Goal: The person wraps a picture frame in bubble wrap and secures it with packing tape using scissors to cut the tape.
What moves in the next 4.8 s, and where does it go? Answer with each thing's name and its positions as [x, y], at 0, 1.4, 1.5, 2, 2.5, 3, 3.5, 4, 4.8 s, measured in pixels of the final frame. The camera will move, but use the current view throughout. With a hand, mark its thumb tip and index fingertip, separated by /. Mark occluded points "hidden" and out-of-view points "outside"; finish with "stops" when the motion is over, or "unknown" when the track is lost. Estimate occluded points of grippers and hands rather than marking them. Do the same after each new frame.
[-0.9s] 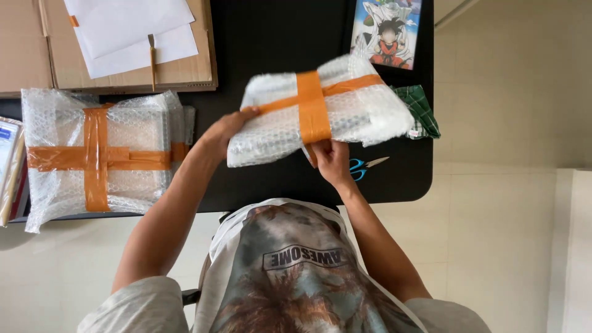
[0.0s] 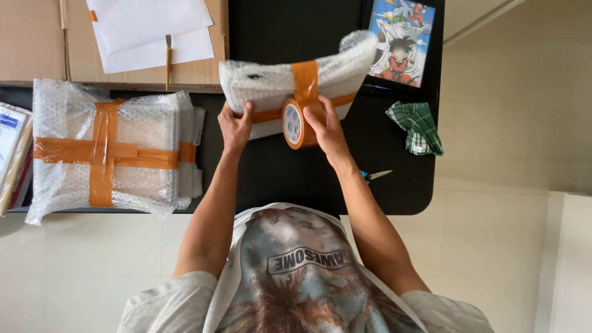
bubble-wrapped picture frame with orange tape: [298, 91] [308, 121] [306, 139] [314, 112] [311, 89] [305, 100] stops
orange packing tape roll: [302, 123] [304, 185] [301, 187] [297, 149] [302, 124] [298, 127] [297, 127] [298, 136] [300, 142]
blue-handled scissors: [370, 177] [370, 177] [370, 177] [370, 177] [370, 177] [370, 177] [368, 177] [361, 127] [332, 131]
left hand: [254, 101]/[243, 112] [258, 79]/[252, 103] [265, 107]/[253, 122] [287, 139]/[299, 110] [295, 111]/[283, 114] [303, 131]/[285, 131] [294, 126]/[292, 132] [292, 130]/[294, 137] [299, 146]/[279, 134]
right hand: [302, 110]/[311, 93] [299, 167]/[315, 182] [296, 167]/[320, 190] [298, 124]/[306, 124] [300, 132]/[321, 105] [345, 155]/[350, 155] [361, 194]/[371, 184] [361, 152]/[356, 117] [331, 147]/[328, 123]

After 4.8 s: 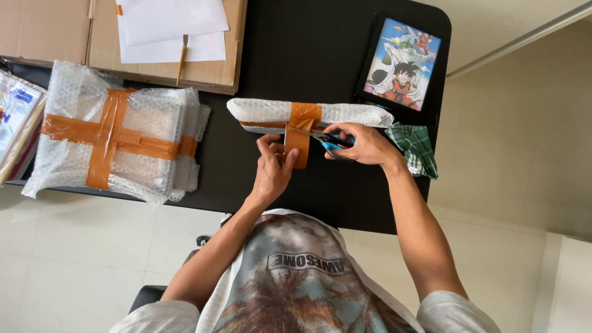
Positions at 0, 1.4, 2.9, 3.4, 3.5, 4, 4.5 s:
bubble-wrapped picture frame with orange tape: [307, 116] [309, 120] [333, 94] [304, 81] [277, 82] [114, 141] [112, 143]
orange packing tape roll: [296, 148] [292, 154] [265, 145] [253, 131] stops
blue-handled scissors: [326, 139] [335, 181] [335, 181] [335, 181] [335, 181] hidden hidden
left hand: [295, 152]/[278, 138] [291, 161]/[287, 103] [269, 164]/[276, 160] [266, 139]/[258, 130] [241, 143]/[217, 134] [105, 189]/[109, 191] [116, 180]/[104, 196]
right hand: [326, 156]/[326, 134] [294, 121]/[305, 102] [376, 120]/[374, 100] [337, 120]/[350, 99] [306, 122]/[315, 95] [153, 125]/[140, 94] [149, 113]/[134, 99]

